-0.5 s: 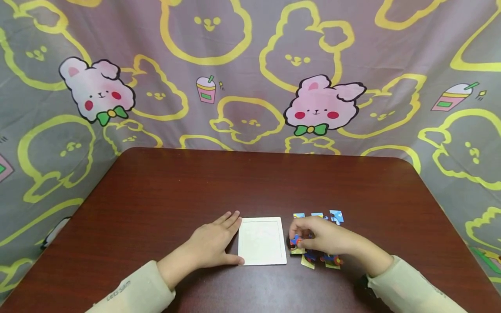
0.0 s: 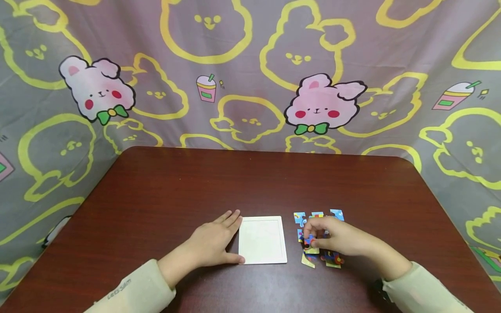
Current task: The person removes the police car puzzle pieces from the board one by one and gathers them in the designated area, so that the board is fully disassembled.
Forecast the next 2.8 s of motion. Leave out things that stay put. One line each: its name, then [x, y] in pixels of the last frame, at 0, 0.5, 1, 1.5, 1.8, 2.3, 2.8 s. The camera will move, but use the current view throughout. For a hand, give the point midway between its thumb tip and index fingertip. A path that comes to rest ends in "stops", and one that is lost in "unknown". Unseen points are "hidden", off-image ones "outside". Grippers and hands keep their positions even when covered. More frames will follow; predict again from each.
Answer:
blue and yellow corner puzzle piece: [311, 245] [321, 246] [333, 244] [347, 250] [353, 255] stops
right hand: [308, 244] [318, 243] [331, 242] [344, 246] [350, 252] stops

